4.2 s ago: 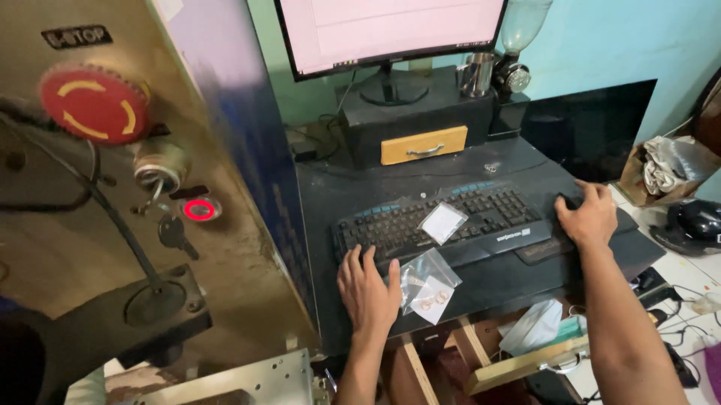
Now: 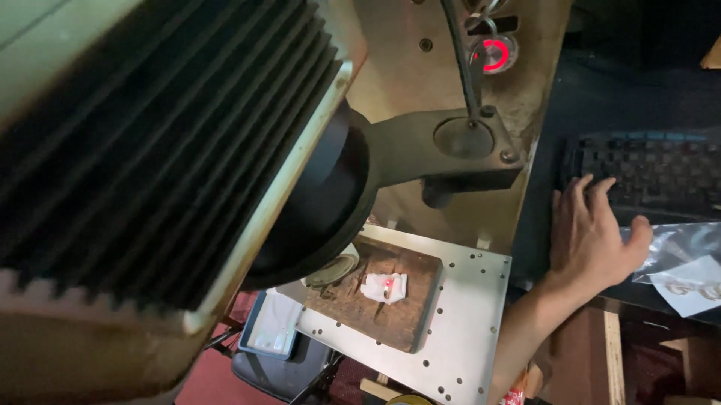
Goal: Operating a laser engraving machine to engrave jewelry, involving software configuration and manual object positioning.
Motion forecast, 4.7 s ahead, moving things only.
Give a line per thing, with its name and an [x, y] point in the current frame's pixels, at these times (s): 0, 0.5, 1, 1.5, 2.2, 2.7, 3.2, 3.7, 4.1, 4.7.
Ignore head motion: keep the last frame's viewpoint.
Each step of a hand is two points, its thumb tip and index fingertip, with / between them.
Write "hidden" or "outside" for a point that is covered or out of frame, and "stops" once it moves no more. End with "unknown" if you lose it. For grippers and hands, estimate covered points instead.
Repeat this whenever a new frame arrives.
left hand: [638, 221]/[609, 181] [642, 222]/[620, 196] [629, 233]/[614, 207] [630, 234]/[618, 204] [640, 234]/[619, 204] [643, 235]/[619, 203] [644, 234]/[619, 203] [644, 233]/[619, 203] [647, 233]/[615, 200] [624, 245]/[599, 199]

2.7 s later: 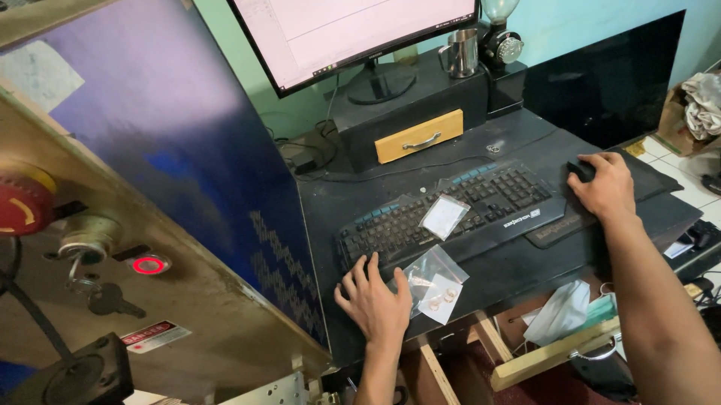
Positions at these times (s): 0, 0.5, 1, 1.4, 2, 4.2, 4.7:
black computer mouse: [586, 172] [584, 173] [584, 173] [586, 174] hidden hidden [594, 188]
left hand: [396, 271]/[376, 257] [396, 270]/[376, 257] [396, 269]/[376, 257] [397, 269]/[373, 256] [392, 283]/[360, 262] [387, 286]/[348, 256] [394, 279]/[372, 261]
right hand: [571, 174]/[581, 156] [571, 175]/[579, 157] [571, 174]/[580, 159] [580, 161]/[592, 144] [362, 254]/[363, 238] unknown

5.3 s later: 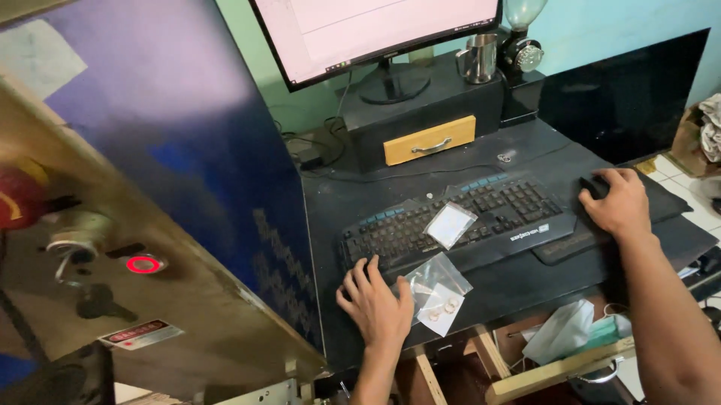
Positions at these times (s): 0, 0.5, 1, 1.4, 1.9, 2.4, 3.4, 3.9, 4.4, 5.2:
left hand: [399, 279]/[376, 261] [399, 278]/[377, 261] [399, 278]/[377, 261] [399, 278]/[376, 261] [400, 277]/[373, 259] [393, 288]/[348, 259] [381, 296]/[345, 262] [373, 285]/[364, 273] [368, 296]/[332, 260] outside
right hand: [583, 190]/[594, 172] [583, 190]/[592, 173] [583, 189]/[591, 172] [583, 190]/[591, 174] [578, 181]/[592, 161] [368, 252]/[364, 232] unknown

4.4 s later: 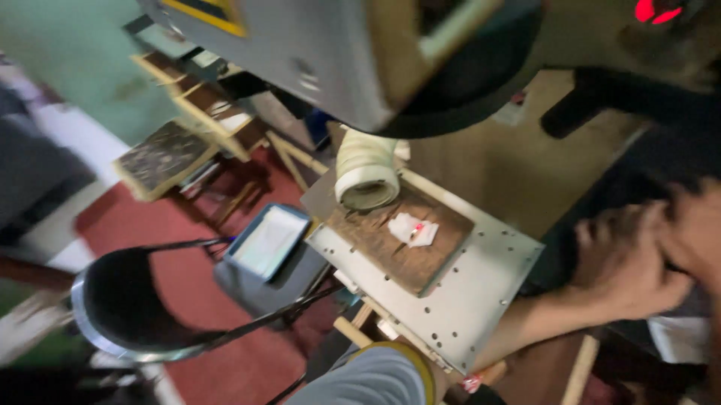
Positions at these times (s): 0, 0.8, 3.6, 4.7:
left hand: [675, 275]/[658, 204] outside [581, 376]/[596, 383] [686, 279]/[687, 236]

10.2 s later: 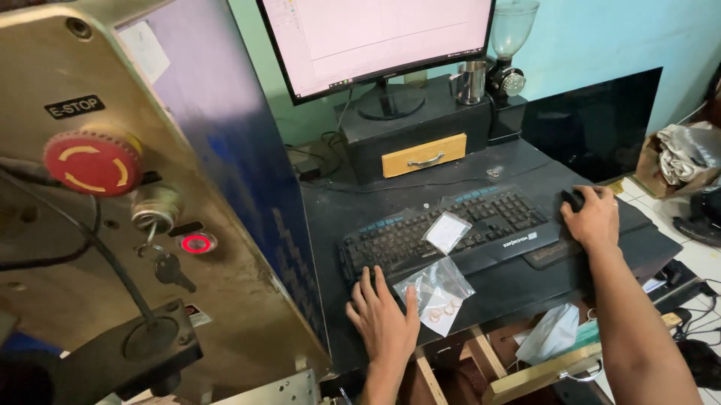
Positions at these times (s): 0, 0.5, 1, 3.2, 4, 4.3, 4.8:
black computer mouse: [575, 201] hidden hidden hidden [571, 185] stops
left hand: [410, 287]/[377, 269] [412, 291]/[379, 270] [411, 288]/[380, 269] [494, 271]/[451, 207] [413, 266]/[377, 253] stops

